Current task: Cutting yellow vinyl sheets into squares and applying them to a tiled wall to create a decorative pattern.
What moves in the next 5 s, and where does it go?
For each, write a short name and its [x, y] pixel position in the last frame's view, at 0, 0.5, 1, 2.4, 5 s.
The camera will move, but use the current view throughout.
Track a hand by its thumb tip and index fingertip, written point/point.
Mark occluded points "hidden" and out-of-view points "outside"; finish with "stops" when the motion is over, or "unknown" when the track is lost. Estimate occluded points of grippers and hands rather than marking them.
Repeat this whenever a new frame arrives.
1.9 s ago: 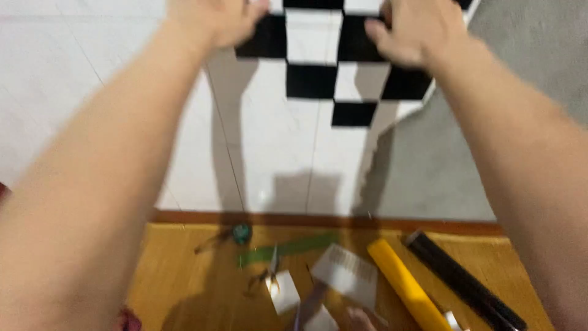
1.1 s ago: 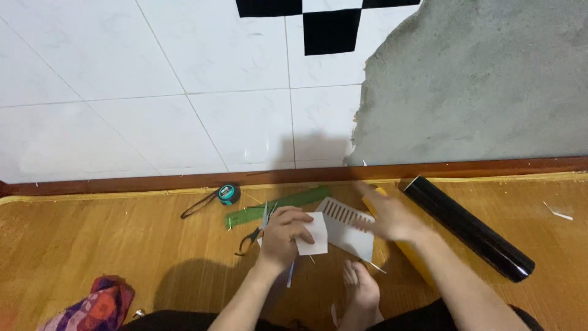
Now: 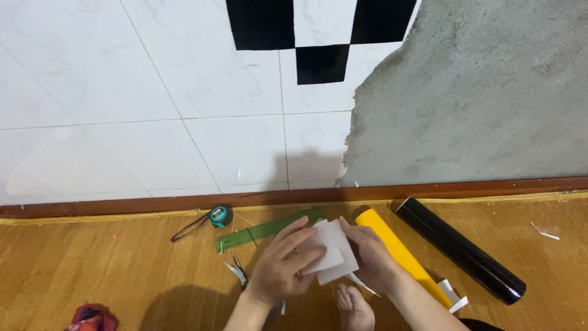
yellow vinyl roll: [402, 258] [402, 258] [399, 218] [533, 86] [387, 179]
white backing paper square: [322, 248] [347, 280] [264, 296] stops
white backing paper square: [342, 260] [351, 262] [432, 297] stops
left hand: [322, 267]/[324, 253] [328, 269]/[331, 246] [292, 287]/[289, 256] [349, 234]/[352, 227] unknown
right hand: [343, 227]/[328, 235] [348, 257]/[342, 258] [406, 249]/[401, 230] [424, 163]/[481, 103] [386, 179]/[374, 176]

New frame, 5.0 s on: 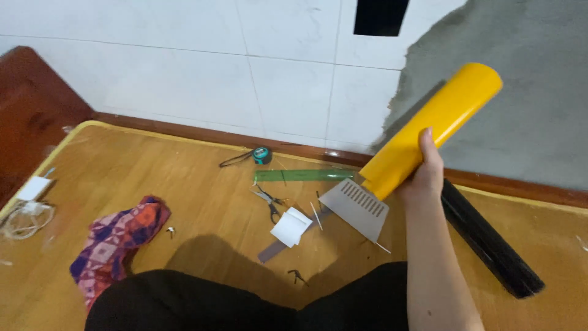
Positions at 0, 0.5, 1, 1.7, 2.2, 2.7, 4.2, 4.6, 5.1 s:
yellow vinyl roll: [430, 131] [366, 123] [330, 139] [278, 170] [331, 160] [318, 160] [316, 165] [326, 153] [346, 145]
right hand: [429, 135]/[418, 135] [362, 140]/[359, 130] [329, 173]/[330, 143] [299, 165]/[288, 170] [328, 154]/[336, 149] [315, 160]/[322, 151] [314, 189]/[314, 141] [324, 180]/[323, 135] [339, 176]/[341, 128]

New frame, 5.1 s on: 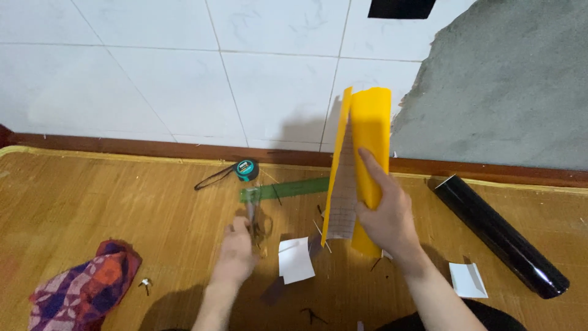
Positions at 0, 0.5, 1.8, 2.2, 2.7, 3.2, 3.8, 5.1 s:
yellow vinyl roll: [368, 171] [305, 223] [312, 173] [323, 176] [307, 222] [312, 263] [302, 197] [353, 173]
scissors: [254, 223] [204, 199] [288, 236] [294, 239] [281, 230] [275, 235] [227, 224] [247, 227]
left hand: [246, 253]/[244, 223] [247, 236]/[210, 177] [288, 252]/[290, 218] [298, 251]/[295, 239] [281, 237]/[280, 222] [284, 255]/[276, 233] [258, 226]/[251, 229] [280, 247]/[275, 206]
right hand: [363, 209]/[361, 151] [346, 236]/[299, 204] [368, 181]/[352, 173] [354, 200]/[339, 176] [333, 219]/[331, 224] [320, 284]/[337, 272] [295, 235]/[331, 174] [355, 217]/[387, 137]

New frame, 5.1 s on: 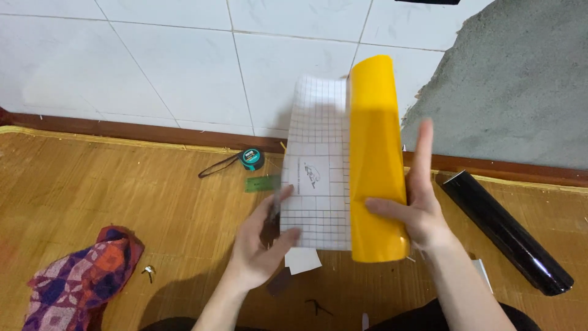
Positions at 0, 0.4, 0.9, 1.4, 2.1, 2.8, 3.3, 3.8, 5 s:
yellow vinyl roll: [375, 161] [370, 164] [408, 145] [423, 142] [421, 138] [425, 136] [423, 139] [413, 141] [389, 152]
scissors: [275, 213] [274, 211] [297, 241] [324, 243] [319, 239] [322, 235] [323, 234] [323, 232] [321, 225]
left hand: [295, 234]/[291, 192] [294, 234]/[290, 191] [315, 274]/[304, 214] [327, 275]/[330, 239] [325, 267]/[325, 228] [325, 266]/[323, 224] [327, 266]/[322, 225] [326, 264]/[320, 221] [330, 255]/[322, 228]
right hand: [374, 207]/[414, 124] [359, 210]/[367, 164] [380, 188]/[398, 149] [388, 185]/[404, 149] [382, 187]/[409, 149] [381, 187]/[411, 150] [379, 187]/[408, 151] [373, 190]/[397, 154] [358, 198]/[375, 161]

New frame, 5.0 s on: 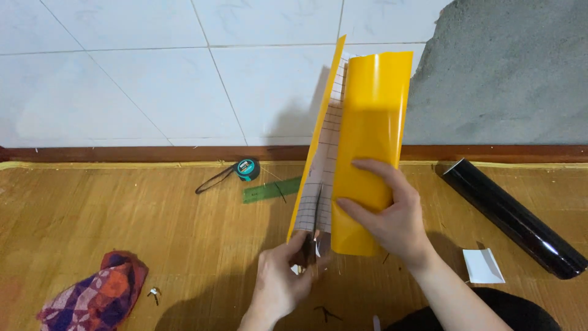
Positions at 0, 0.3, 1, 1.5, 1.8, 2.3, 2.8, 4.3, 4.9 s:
yellow vinyl roll: [369, 154] [367, 154] [359, 159] [359, 157] [353, 159] [352, 161] [345, 165] [331, 247] [329, 249]
scissors: [313, 234] [312, 232] [309, 231] [310, 230] [307, 229] [307, 229] [305, 226] [276, 255] [217, 216]
left hand: [325, 263]/[315, 236] [324, 260]/[313, 246] [321, 257]/[310, 253] [319, 254]/[312, 247] [316, 253]/[309, 246] [315, 250]/[310, 249] [306, 253]/[308, 242] [275, 270]/[282, 249] [216, 227]/[217, 199]
right hand: [345, 203]/[357, 164] [341, 206]/[352, 167] [337, 210]/[346, 171] [335, 209]/[344, 171] [331, 213]/[340, 174] [330, 214]/[339, 176] [327, 219]/[334, 180] [350, 258]/[316, 199] [348, 208]/[342, 205]

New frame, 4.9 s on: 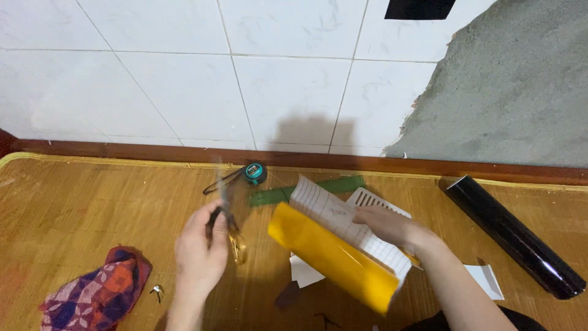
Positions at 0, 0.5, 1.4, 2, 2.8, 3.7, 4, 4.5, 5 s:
yellow vinyl roll: [334, 256] [325, 172] [368, 141] [359, 137] [348, 149] [348, 146] [341, 153] [339, 154] [337, 157]
scissors: [227, 216] [352, 288] [338, 280] [333, 271] [333, 267] stops
left hand: [225, 227]/[228, 200] [330, 307]/[357, 277] [344, 323]/[348, 286] [338, 304]/[345, 270] [338, 302]/[345, 270] [343, 297]/[345, 269] [338, 299]/[343, 266] [335, 304]/[343, 263] [344, 295]/[345, 263]
right hand: [356, 215]/[348, 213] [387, 182]/[361, 184] [423, 182]/[405, 164] [422, 183]/[399, 168] [416, 187]/[392, 174] [412, 188]/[393, 177] [408, 188]/[391, 181] [410, 188]/[384, 178] [406, 191]/[387, 182]

